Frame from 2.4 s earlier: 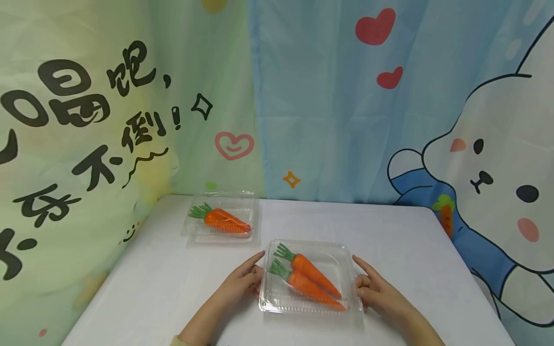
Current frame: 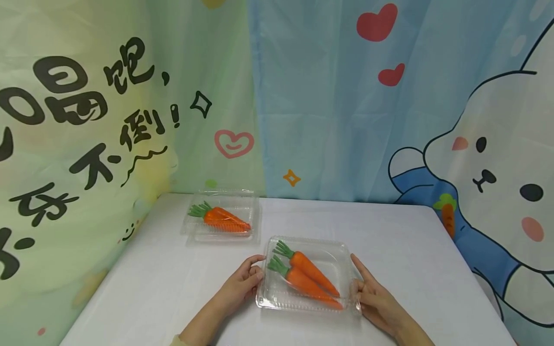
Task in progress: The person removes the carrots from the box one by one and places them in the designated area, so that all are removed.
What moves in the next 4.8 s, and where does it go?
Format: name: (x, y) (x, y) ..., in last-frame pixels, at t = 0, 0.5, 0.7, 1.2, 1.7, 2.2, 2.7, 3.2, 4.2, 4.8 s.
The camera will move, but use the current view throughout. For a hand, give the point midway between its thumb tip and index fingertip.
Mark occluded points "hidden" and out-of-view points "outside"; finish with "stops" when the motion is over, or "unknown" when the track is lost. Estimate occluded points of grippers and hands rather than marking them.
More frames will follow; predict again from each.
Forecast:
clear plastic clamshell box: (308, 275) (309, 274) (309, 273) (308, 273) (309, 271) (310, 268) (309, 259) stops
right hand: (358, 271) (357, 269) (357, 267) (358, 273) (358, 268) (359, 252) (354, 231) (348, 219) (345, 224) (331, 228)

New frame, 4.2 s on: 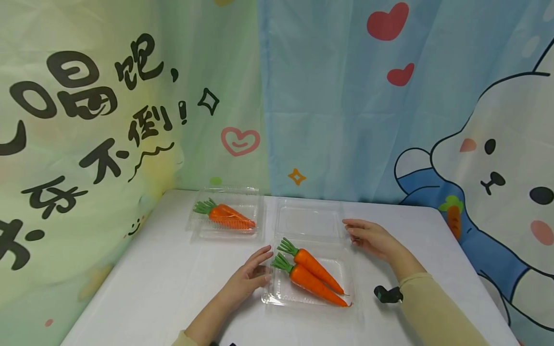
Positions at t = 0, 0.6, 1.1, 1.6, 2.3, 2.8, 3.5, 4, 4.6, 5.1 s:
orange carrot with green top: (314, 267) (314, 267) (314, 267) (314, 267) (315, 267) (318, 251) (360, 235) (368, 247) stops
right hand: (350, 223) (336, 227) (321, 245) (313, 249) (309, 255) (316, 240) (360, 219) (370, 232) stops

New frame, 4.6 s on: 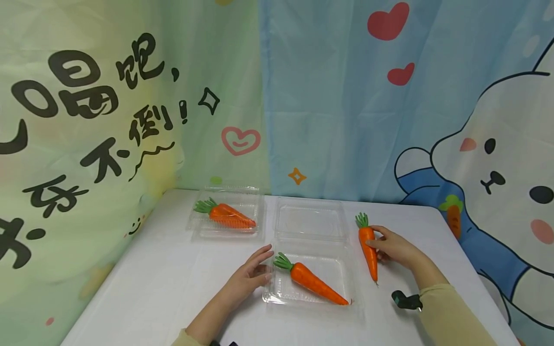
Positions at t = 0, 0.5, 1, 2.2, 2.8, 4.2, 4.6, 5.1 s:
orange carrot with green top: (313, 282) (313, 282) (313, 282) (313, 282) (312, 281) (312, 271) (320, 250) (352, 230)
right hand: (371, 234) (372, 232) (364, 222) (311, 245) (303, 261) (305, 255) (320, 231) (355, 210)

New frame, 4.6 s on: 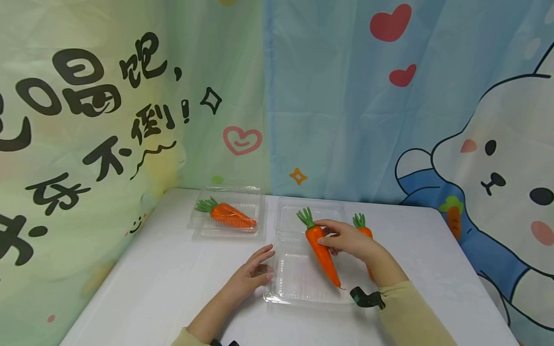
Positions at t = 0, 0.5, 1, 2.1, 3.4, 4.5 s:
orange carrot with green top: (321, 250) (353, 230) (379, 239) (383, 249) stops
left hand: (281, 262) (280, 262) (280, 261) (280, 261) (260, 235) (203, 196)
right hand: (320, 231) (356, 211) (381, 218) (384, 231) (349, 202) (267, 202)

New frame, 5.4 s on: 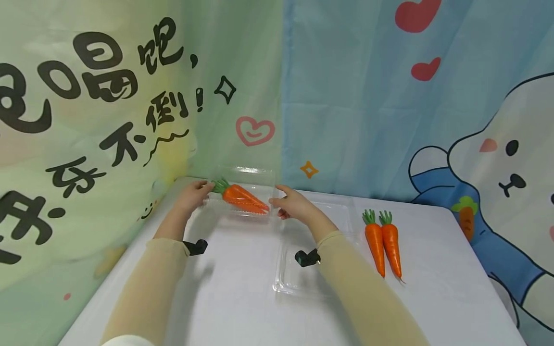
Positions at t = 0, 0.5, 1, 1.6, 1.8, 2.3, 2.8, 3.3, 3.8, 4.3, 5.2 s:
clear plastic clamshell box with carrots: (242, 193) (280, 201) (318, 235) (322, 261) (324, 265) stops
left hand: (221, 182) (253, 188) (283, 218) (286, 241) (285, 245) (283, 254) (285, 260) (287, 262) (288, 264) (289, 260) (286, 257)
right hand: (280, 193) (323, 199) (368, 234) (375, 258) (374, 261) (374, 262) (376, 270) (375, 273) stops

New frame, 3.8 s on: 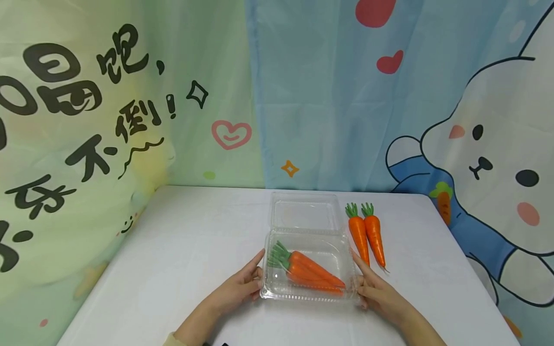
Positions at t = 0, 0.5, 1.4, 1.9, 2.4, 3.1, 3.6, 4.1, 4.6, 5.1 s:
clear plastic clamshell box with carrots: (308, 266) (307, 265) (306, 266) (305, 265) (305, 264) (306, 262) (307, 258) (308, 250) stops
right hand: (358, 267) (356, 266) (355, 267) (354, 265) (358, 270) (362, 261) (356, 243) (352, 222) (346, 213) (344, 214)

